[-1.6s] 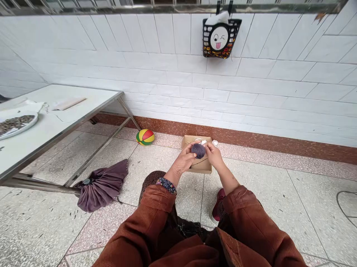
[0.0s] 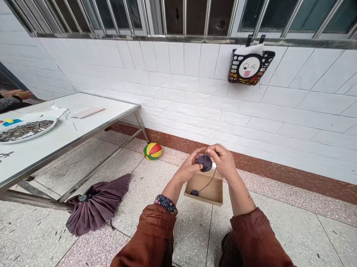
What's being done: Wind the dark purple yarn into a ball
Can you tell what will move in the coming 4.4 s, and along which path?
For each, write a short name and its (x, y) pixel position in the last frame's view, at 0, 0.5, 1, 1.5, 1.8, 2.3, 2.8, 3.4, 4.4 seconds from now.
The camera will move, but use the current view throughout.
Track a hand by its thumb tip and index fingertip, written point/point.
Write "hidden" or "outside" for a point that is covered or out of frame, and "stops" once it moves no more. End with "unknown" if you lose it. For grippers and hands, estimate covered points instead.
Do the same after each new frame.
large dark purple yarn ball: (205, 162) (192, 152) (204, 158) (208, 157) (202, 152) (213, 170) (201, 157) (214, 168) (201, 155)
left hand: (205, 167)/(207, 150) (192, 152)/(194, 146) (206, 162)/(206, 150) (207, 159)/(210, 149) (204, 154)/(202, 147) (213, 175)/(213, 159) (202, 158)/(202, 153) (215, 167)/(216, 161) (202, 156)/(199, 152)
right hand: (207, 150)/(207, 154) (197, 163)/(197, 168) (206, 164)/(203, 166) (215, 161)/(213, 165) (207, 170)/(205, 174) (219, 159)/(216, 162) (209, 168)/(208, 171) (219, 161)/(219, 165) (210, 173)/(209, 180)

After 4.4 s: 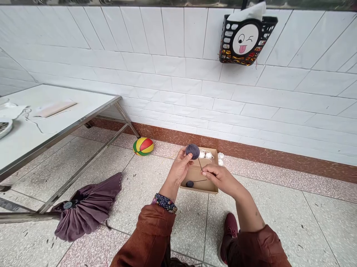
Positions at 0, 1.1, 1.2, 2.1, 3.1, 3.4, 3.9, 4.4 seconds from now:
large dark purple yarn ball: (192, 152) (195, 153) (195, 153) (196, 155) (210, 167) (193, 151) (194, 152) (212, 169)
left hand: (193, 154)/(190, 148) (194, 155)/(193, 149) (196, 155)/(193, 150) (194, 157)/(196, 150) (207, 171)/(211, 156) (192, 153)/(193, 147) (197, 154)/(193, 146) (210, 172)/(215, 157)
right hand: (203, 172)/(202, 179) (205, 168)/(205, 173) (201, 173)/(202, 178) (208, 163)/(206, 167) (216, 157)/(213, 161) (206, 164)/(205, 168) (203, 176)/(202, 182) (220, 155)/(217, 159)

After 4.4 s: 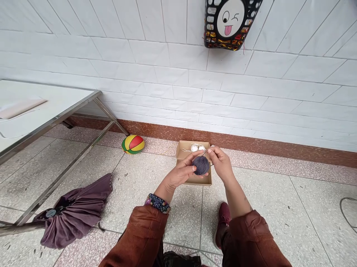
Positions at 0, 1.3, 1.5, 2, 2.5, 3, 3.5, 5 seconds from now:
large dark purple yarn ball: (200, 165) (197, 163) (198, 165) (179, 149) (182, 152) (185, 154) (199, 173) (185, 154)
left hand: (197, 168)/(203, 152) (196, 168)/(201, 153) (195, 168)/(199, 149) (179, 151)/(181, 146) unknown
right hand: (208, 150)/(206, 154) (205, 152)/(203, 155) (204, 153)/(202, 157) (190, 167)/(191, 172) (201, 156)/(199, 159) (189, 169)/(190, 175) (205, 151)/(204, 155) (195, 157)/(193, 161)

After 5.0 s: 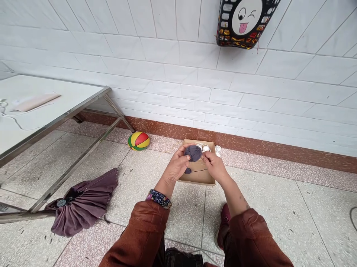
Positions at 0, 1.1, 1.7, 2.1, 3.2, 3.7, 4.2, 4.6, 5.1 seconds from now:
large dark purple yarn ball: (194, 153) (197, 157) (190, 153) (198, 159) (191, 152) (194, 156) (194, 157) (189, 150) (202, 166)
left hand: (192, 157)/(194, 145) (194, 160)/(198, 146) (192, 156)/(190, 146) (195, 162)/(200, 147) (188, 153)/(193, 145) (194, 157)/(194, 147) (190, 157)/(198, 147) (188, 151)/(189, 145) (198, 164)/(204, 150)
right hand: (202, 156)/(200, 160) (204, 156)/(202, 160) (197, 165)/(194, 170) (204, 156)/(203, 160) (202, 158)/(202, 162) (200, 163)/(198, 167) (204, 157)/(202, 161) (197, 166)/(196, 170) (206, 154)/(205, 159)

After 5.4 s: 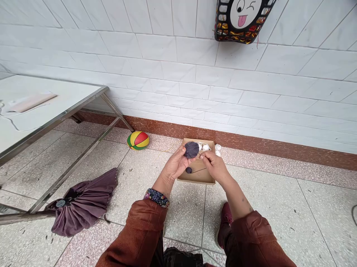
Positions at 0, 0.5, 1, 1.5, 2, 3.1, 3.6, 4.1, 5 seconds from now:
large dark purple yarn ball: (191, 150) (191, 154) (195, 155) (190, 152) (199, 160) (200, 163) (192, 155) (205, 176) (192, 156)
small dark purple yarn ball: (189, 170) (190, 166) (189, 165) (188, 164) hidden (200, 177) (195, 176) stops
left hand: (187, 148)/(191, 144) (193, 154)/(195, 147) (192, 154)/(197, 146) (195, 156)/(193, 146) (198, 165)/(202, 148) (197, 169)/(203, 148) (194, 156)/(195, 149) (203, 185)/(211, 161) (195, 163)/(196, 149)
right hand: (202, 157)/(201, 161) (200, 161)/(198, 165) (203, 155)/(203, 161) (196, 166)/(196, 171) (207, 155)/(206, 159) (207, 155)/(205, 159) (208, 158)/(204, 162) (217, 151)/(211, 155) (197, 165)/(195, 169)

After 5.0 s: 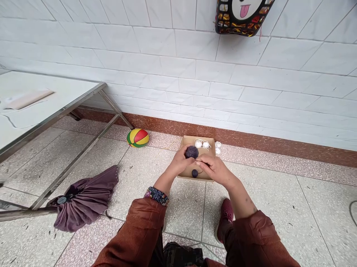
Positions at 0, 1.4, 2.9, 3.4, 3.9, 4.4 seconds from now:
large dark purple yarn ball: (191, 153) (204, 166) (193, 151) (203, 163) (194, 150) (201, 161)
left hand: (195, 160)/(195, 146) (199, 174)/(208, 149) (196, 155)/(196, 142) (203, 172)/(205, 151) (195, 155)/(195, 145) (202, 169)/(204, 147)
right hand: (197, 162)/(195, 166) (207, 152)/(206, 156) (204, 157)/(204, 161) (207, 153)/(206, 157) (204, 156)/(203, 159) (206, 154)/(205, 157)

